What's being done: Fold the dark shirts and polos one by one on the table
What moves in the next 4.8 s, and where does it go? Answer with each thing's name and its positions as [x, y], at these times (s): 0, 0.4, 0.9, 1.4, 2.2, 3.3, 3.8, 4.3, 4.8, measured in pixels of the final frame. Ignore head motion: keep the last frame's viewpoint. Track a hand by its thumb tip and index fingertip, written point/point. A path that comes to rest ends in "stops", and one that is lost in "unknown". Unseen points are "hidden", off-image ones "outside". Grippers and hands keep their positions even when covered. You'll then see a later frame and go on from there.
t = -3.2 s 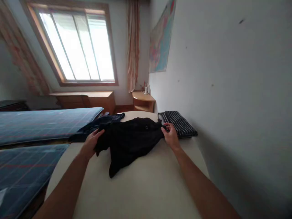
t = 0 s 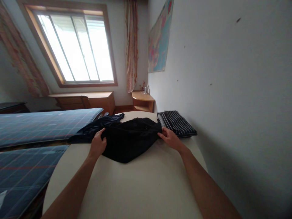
black polo shirt: [130, 139] [134, 133] [134, 133] [134, 138] [134, 137] [134, 138] [132, 143] [131, 153] [135, 168]
left hand: [104, 137]/[105, 128] [99, 133]/[96, 129] [96, 135]/[96, 127] [101, 140]/[100, 135] [129, 153]/[129, 155] [129, 156]/[132, 155] [133, 155]/[135, 155] [136, 171]/[139, 154] [135, 175]/[137, 169]
right hand: [158, 134]/[159, 133] [168, 124]/[169, 122] [167, 128]/[166, 122] [168, 132]/[163, 128] [147, 155]/[146, 153] [143, 155]/[143, 155] [142, 157]/[136, 144] [143, 177]/[137, 155] [147, 204]/[139, 173]

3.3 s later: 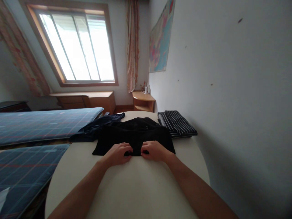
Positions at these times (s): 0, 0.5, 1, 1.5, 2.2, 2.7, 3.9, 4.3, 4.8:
black polo shirt: [135, 137] [133, 142] [132, 152] [135, 167] [134, 156] [135, 154] [137, 159] [136, 150] [134, 151]
left hand: [129, 155]/[132, 154] [133, 154]/[136, 154] [137, 170]/[140, 154] [135, 174]/[137, 168] [120, 126]/[119, 121] [123, 128]/[122, 128] [133, 140]/[133, 139] [127, 117]/[129, 116] [121, 123]/[121, 119]
right hand: [143, 154]/[143, 155] [142, 157]/[136, 143] [143, 176]/[137, 154] [147, 202]/[139, 172] [146, 126]/[146, 122] [151, 138]/[150, 139] [148, 125]/[147, 123] [147, 115]/[145, 113] [139, 125]/[140, 121]

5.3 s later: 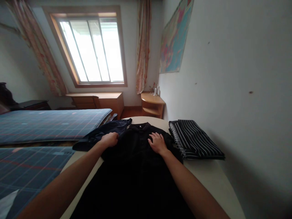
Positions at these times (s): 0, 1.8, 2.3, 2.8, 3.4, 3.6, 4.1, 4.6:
black polo shirt: [135, 172] [135, 171] [134, 173] [135, 175] [139, 170] [139, 168] stops
left hand: [117, 141]/[118, 140] [100, 122]/[96, 119] [100, 128]/[102, 120] [134, 153]/[135, 143] [140, 150]/[139, 141] [143, 148]/[140, 138] [141, 148]/[141, 139] [146, 152]/[145, 142]
right hand: [149, 139]/[149, 135] [144, 141]/[146, 138] [128, 186]/[120, 168] [126, 187]/[124, 179] [157, 138]/[158, 138] [155, 135]/[156, 133] [164, 134]/[164, 132] [170, 125]/[167, 123]

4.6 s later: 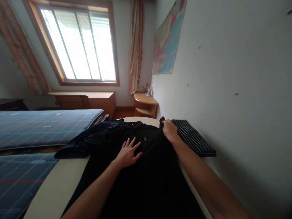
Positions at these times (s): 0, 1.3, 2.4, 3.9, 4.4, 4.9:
left hand: [142, 154]/[141, 143] [139, 151]/[142, 141] [141, 152]/[143, 141] [145, 138]/[143, 132] [148, 137]/[147, 130] [155, 153]/[156, 144]
right hand: [166, 125]/[162, 123] [151, 130]/[154, 130] [148, 132]/[149, 128] [157, 147]/[154, 145] [155, 151]/[155, 143] [157, 150]/[160, 143]

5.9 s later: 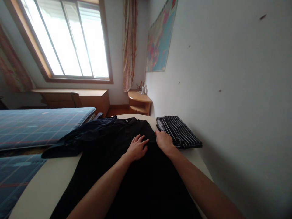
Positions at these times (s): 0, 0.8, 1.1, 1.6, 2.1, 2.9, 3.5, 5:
black polo shirt: [127, 169] [119, 169] [118, 170] [119, 171] [117, 174] [116, 176] [116, 177] [115, 169]
left hand: [146, 147]/[148, 140] [142, 139]/[140, 135] [141, 142]/[139, 138] [135, 139]/[135, 138] [133, 141]/[135, 139] [131, 141]/[133, 138] [127, 139]/[130, 136] [132, 145]/[133, 142]
right hand: [159, 134]/[156, 135] [144, 154]/[146, 148] [148, 161]/[150, 161] [139, 163]/[135, 161] [144, 181]/[140, 183] [141, 216]/[133, 213] outside [137, 142]/[137, 142]

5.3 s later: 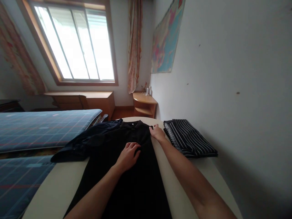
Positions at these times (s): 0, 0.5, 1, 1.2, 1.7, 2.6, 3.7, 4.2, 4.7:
black polo shirt: [121, 169] [122, 165] [121, 164] [122, 163] [121, 160] [122, 162] [136, 171] [139, 172] [141, 172]
left hand: [139, 151]/[142, 147] [139, 150]/[142, 145] [138, 149]/[141, 146] [138, 149]/[142, 146] [137, 149]/[140, 145] [137, 150]/[140, 145] outside unknown
right hand: [150, 127]/[155, 127] [150, 121]/[150, 119] [148, 125]/[145, 122] [148, 122]/[146, 123] [144, 121]/[141, 121] [137, 128]/[143, 125] [146, 133]/[151, 128] unknown

